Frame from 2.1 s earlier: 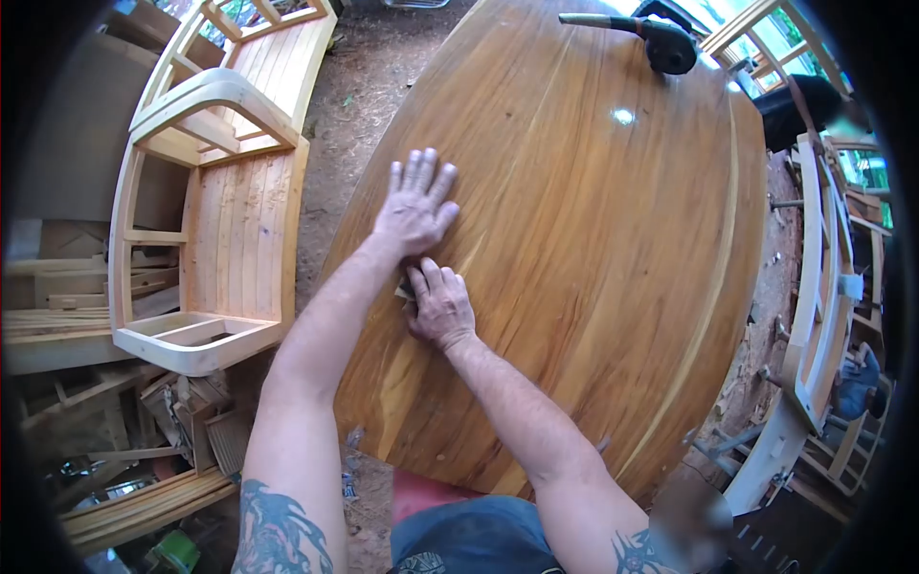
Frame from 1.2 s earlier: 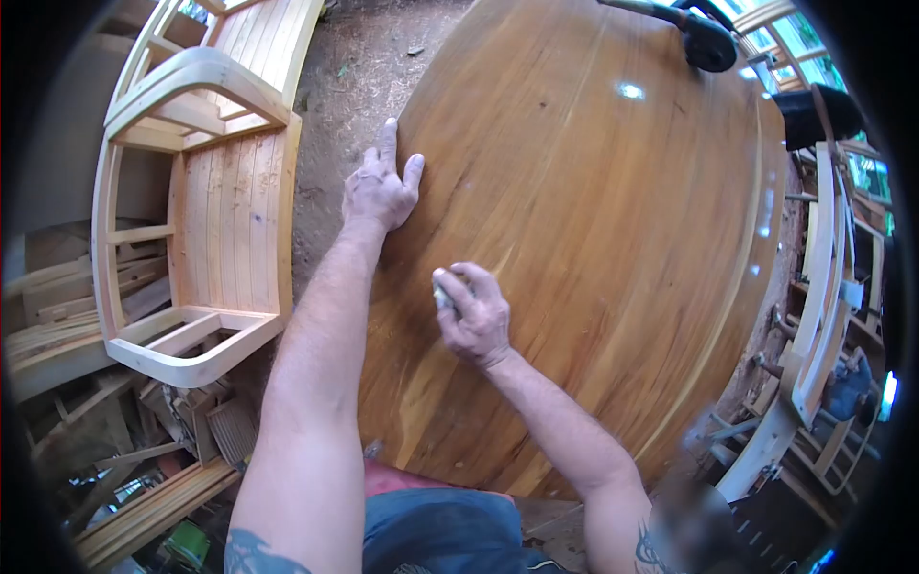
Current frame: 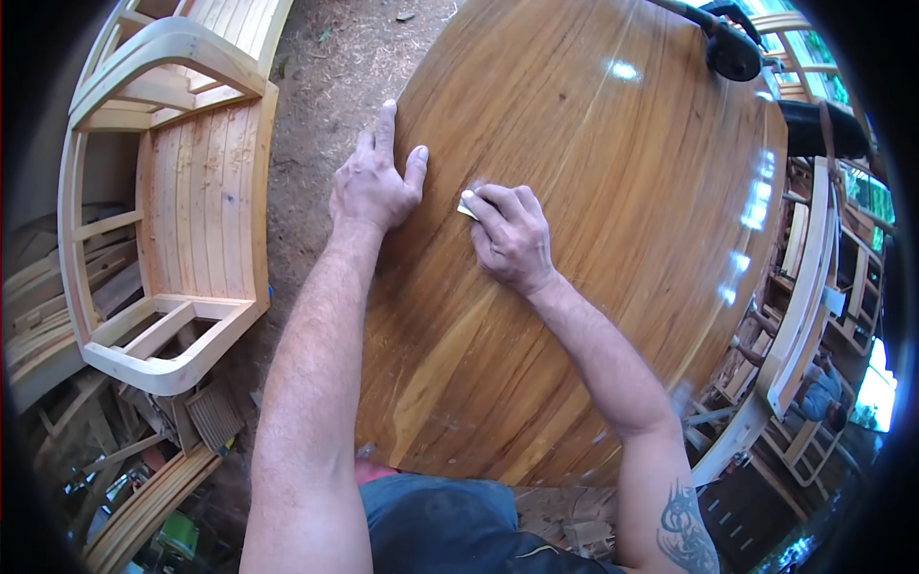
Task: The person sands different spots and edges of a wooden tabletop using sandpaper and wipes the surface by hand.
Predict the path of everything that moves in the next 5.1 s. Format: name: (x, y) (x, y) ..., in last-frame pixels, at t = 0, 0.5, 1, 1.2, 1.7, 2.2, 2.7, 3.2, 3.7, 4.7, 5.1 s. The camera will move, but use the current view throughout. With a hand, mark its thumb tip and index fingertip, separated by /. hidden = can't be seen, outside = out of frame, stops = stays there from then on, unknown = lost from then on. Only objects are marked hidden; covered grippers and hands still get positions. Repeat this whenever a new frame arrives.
folded gray sandpaper: (468, 208) (479, 200) (485, 195) (478, 200) (483, 196) (482, 194) (481, 192) (479, 191) (480, 191) (469, 195) (476, 188)
right hand: (482, 214)/(475, 196) (485, 207)/(477, 190) (492, 202)/(483, 185) (485, 205)/(476, 189) (485, 202)/(478, 185) (488, 202)/(481, 186) (486, 198)/(479, 183) (484, 199)/(477, 188) (484, 196)/(479, 184) (477, 201)/(470, 190) (485, 193)/(478, 183)

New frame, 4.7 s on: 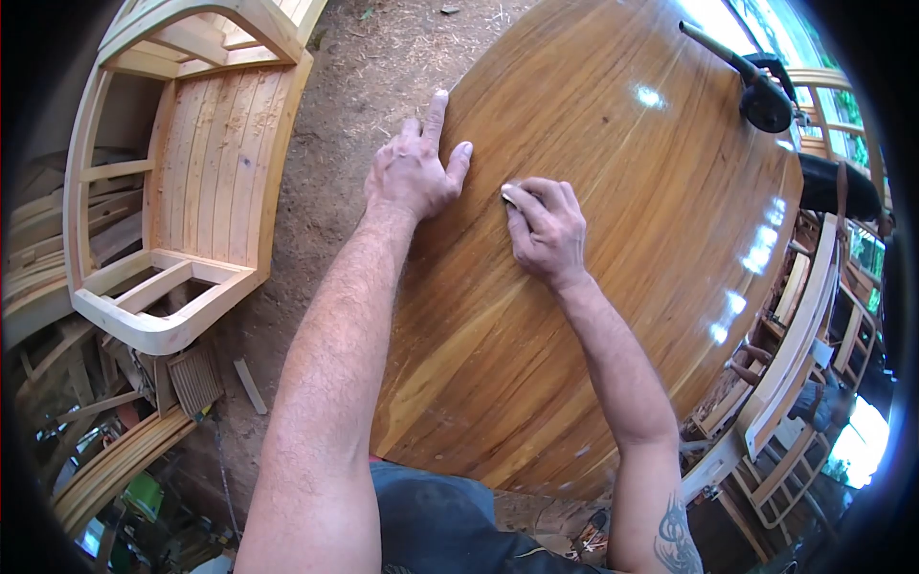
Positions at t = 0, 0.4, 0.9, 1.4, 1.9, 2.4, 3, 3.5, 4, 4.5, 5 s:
folded gray sandpaper: (508, 198) (516, 193) (512, 197) (610, 254) (618, 262) (614, 258) (615, 257) (614, 251) (484, 483) (489, 489) (480, 523)
right hand: (514, 205)/(511, 193) (522, 199)/(519, 188) (522, 203)/(517, 193) (631, 241)/(616, 219) (633, 252)/(617, 242) (629, 251)/(614, 242) (630, 250)/(616, 242) (630, 247)/(615, 238) (494, 477)/(486, 470) (487, 494)/(483, 487) (478, 523)/(472, 526)

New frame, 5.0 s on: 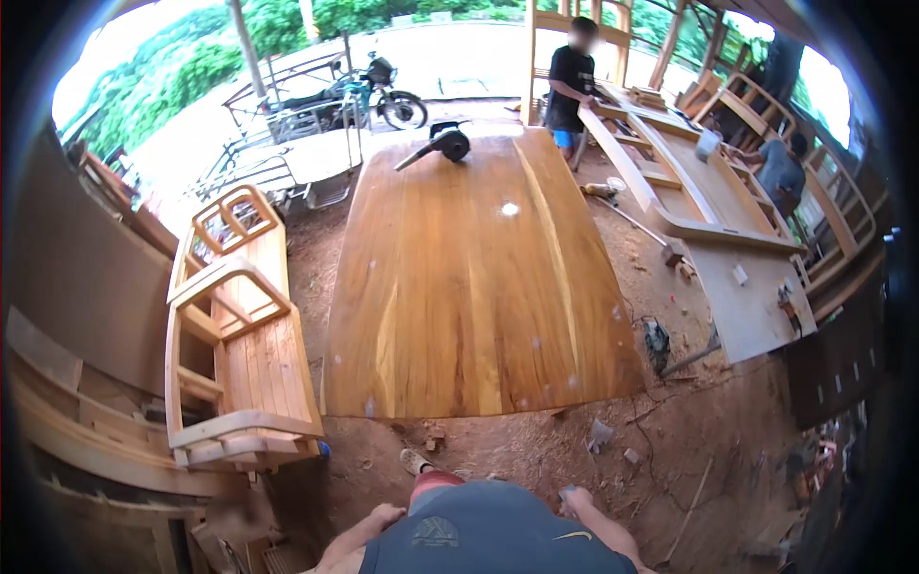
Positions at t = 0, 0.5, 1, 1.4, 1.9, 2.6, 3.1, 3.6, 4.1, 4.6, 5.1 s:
left hand: (404, 510)/(397, 512) (407, 476)/(401, 478) (408, 503)/(406, 505) stops
right hand: (562, 493)/(562, 503) (574, 478)/(572, 479) (575, 489)/(573, 492) stops

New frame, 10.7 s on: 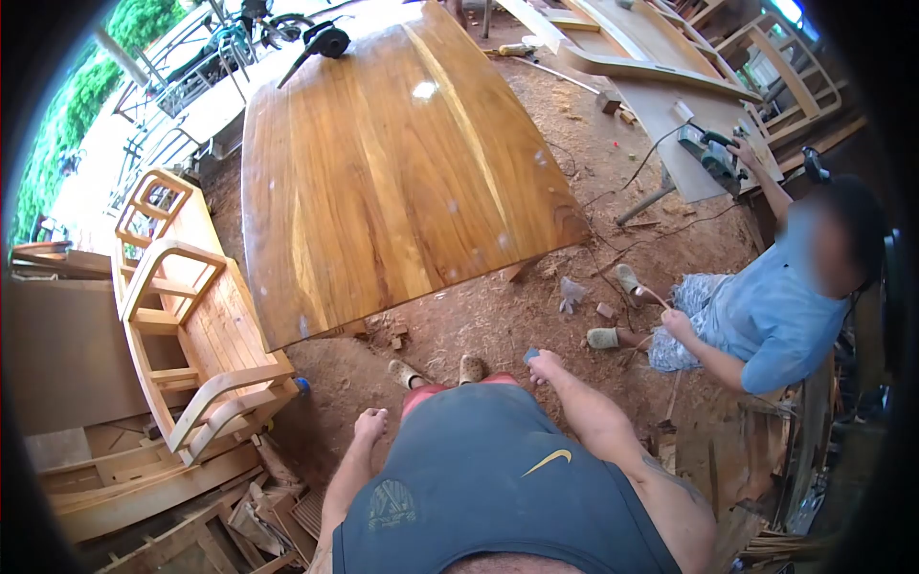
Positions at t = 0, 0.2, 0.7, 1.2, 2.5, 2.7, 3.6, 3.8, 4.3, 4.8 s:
folded gray sandpaper: (531, 356) (532, 356) (531, 359) (532, 356) (530, 348) (527, 323) (509, 258) (508, 258) stops
left hand: (385, 411)/(382, 415) (385, 410)/(384, 415) (386, 411)/(385, 416) (386, 410)/(384, 414) (419, 431)/(411, 425) (386, 425)/(375, 422) (332, 331)/(284, 327) (326, 337)/(280, 336) (300, 317)/(271, 348) (333, 329)/(291, 320)
right hand: (529, 361)/(530, 367) (529, 360)/(532, 366) (530, 363)/(531, 369) (530, 362)/(532, 364) (529, 354)/(533, 356) (525, 330)/(534, 316) (504, 272)/(534, 238) (507, 272)/(535, 239) (501, 268)/(535, 236) (499, 268)/(534, 238)

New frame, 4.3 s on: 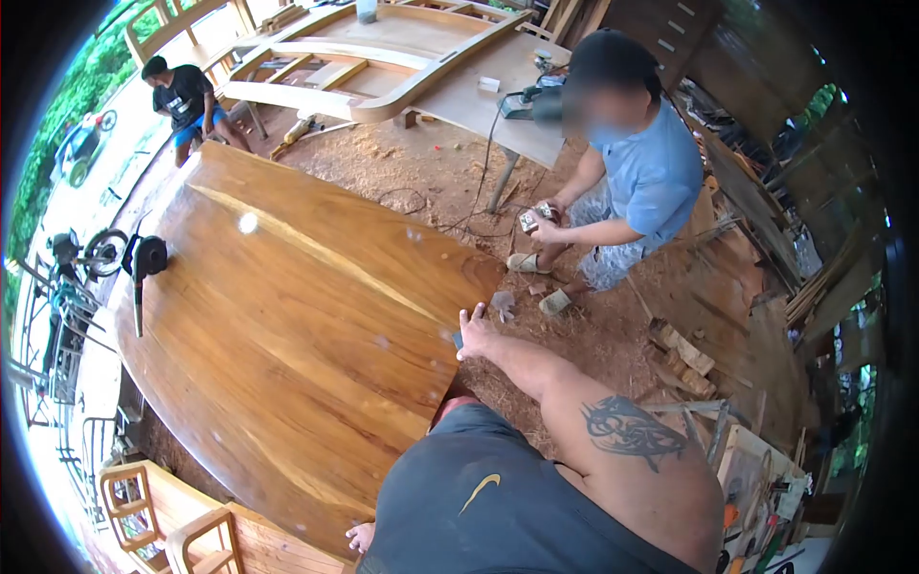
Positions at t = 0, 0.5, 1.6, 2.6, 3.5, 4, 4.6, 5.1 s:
left hand: (342, 517)/(347, 557) (377, 505)/(340, 526) (385, 509)/(343, 538) stops

